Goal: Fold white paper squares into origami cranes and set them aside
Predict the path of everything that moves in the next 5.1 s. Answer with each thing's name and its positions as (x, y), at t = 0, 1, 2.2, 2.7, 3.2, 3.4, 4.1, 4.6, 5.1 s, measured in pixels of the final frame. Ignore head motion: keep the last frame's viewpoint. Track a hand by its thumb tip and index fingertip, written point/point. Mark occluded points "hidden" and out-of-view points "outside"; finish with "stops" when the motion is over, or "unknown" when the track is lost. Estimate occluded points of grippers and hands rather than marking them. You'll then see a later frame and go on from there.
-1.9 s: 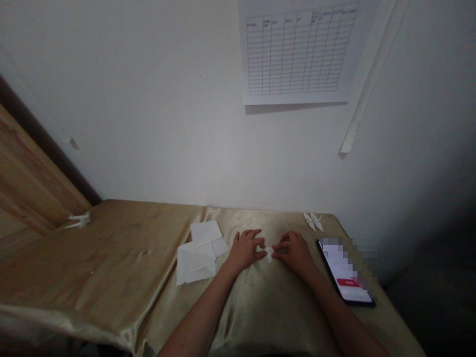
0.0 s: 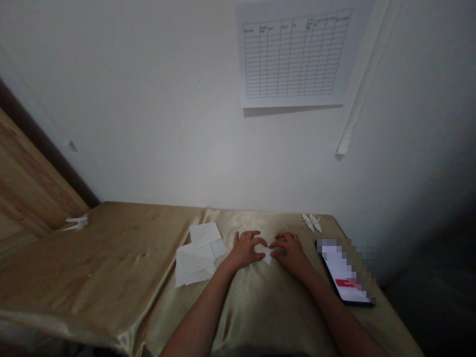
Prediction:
right hand: (273, 253)/(269, 249) (277, 258)/(271, 258) (278, 261)/(271, 258) (278, 261)/(271, 257) (275, 259)/(271, 252) (271, 262)/(270, 252) (274, 251)/(271, 252) (274, 247)/(270, 245) (271, 247)/(272, 245)

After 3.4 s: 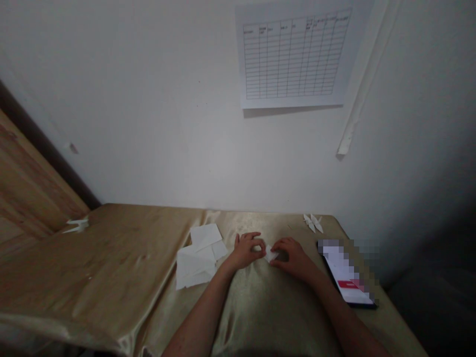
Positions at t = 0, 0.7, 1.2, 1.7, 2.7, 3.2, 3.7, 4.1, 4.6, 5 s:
left hand: (264, 255)/(265, 252) (266, 256)/(263, 247) (264, 251)/(265, 247) (267, 251)/(266, 246) (264, 247)/(265, 244) (267, 253)/(264, 248) (269, 263)/(264, 248) (268, 265)/(265, 248) (268, 258)/(264, 245) (269, 260)/(264, 246)
right hand: (272, 263)/(271, 253) (275, 252)/(272, 253) (275, 248)/(271, 246) (273, 248)/(273, 246) (275, 252)/(273, 246) (273, 251)/(272, 245) stops

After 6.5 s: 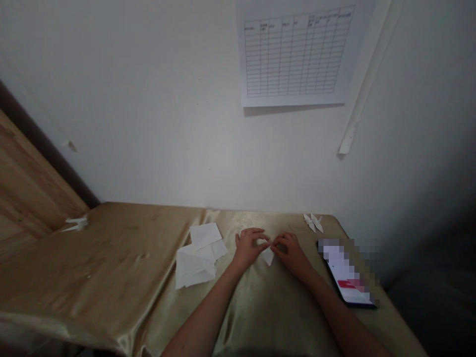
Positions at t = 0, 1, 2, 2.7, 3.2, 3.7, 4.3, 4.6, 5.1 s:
left hand: (267, 243)/(269, 241) (264, 240)/(268, 237) (269, 250)/(268, 246) (267, 252)/(263, 252) (265, 250)/(262, 249) (264, 245)/(264, 244) (264, 240)/(264, 240) unknown
right hand: (272, 247)/(271, 248) (279, 243)/(276, 244) (276, 244)/(275, 245) (273, 247)/(272, 247) (271, 256)/(269, 251) (270, 256)/(268, 249) (270, 256)/(268, 249) (276, 240)/(273, 237) (273, 245)/(273, 246)

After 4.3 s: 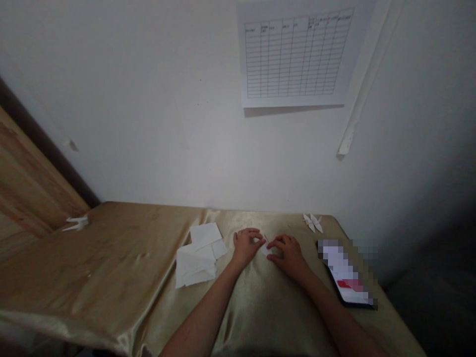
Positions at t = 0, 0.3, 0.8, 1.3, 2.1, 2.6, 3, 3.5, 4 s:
small folded white origami paper: (266, 249) (269, 252) (270, 258) (271, 257) (274, 258) (274, 259) (269, 256) stops
right hand: (270, 255)/(267, 249) (275, 240)/(272, 237) (273, 245)/(273, 246) (276, 243)/(273, 243) (273, 243)/(272, 243) (272, 243)/(272, 244) (273, 246)/(272, 245) (271, 248)/(270, 250) (271, 249)/(270, 251)

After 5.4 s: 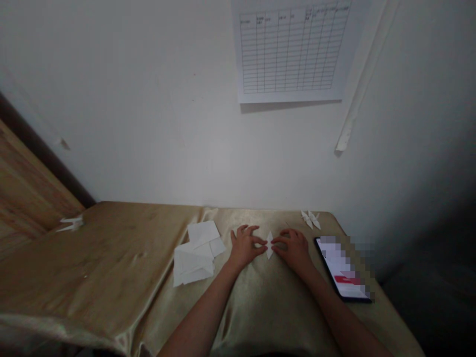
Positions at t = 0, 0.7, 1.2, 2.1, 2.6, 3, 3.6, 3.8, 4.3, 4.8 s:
left hand: (266, 250)/(267, 245) (269, 263)/(268, 244) (268, 255)/(268, 244) (271, 255)/(268, 243) (267, 250)/(268, 241) (267, 249)/(268, 239) (268, 249)/(268, 235) (268, 249)/(268, 233) (268, 251)/(269, 233) (269, 248)/(271, 237)

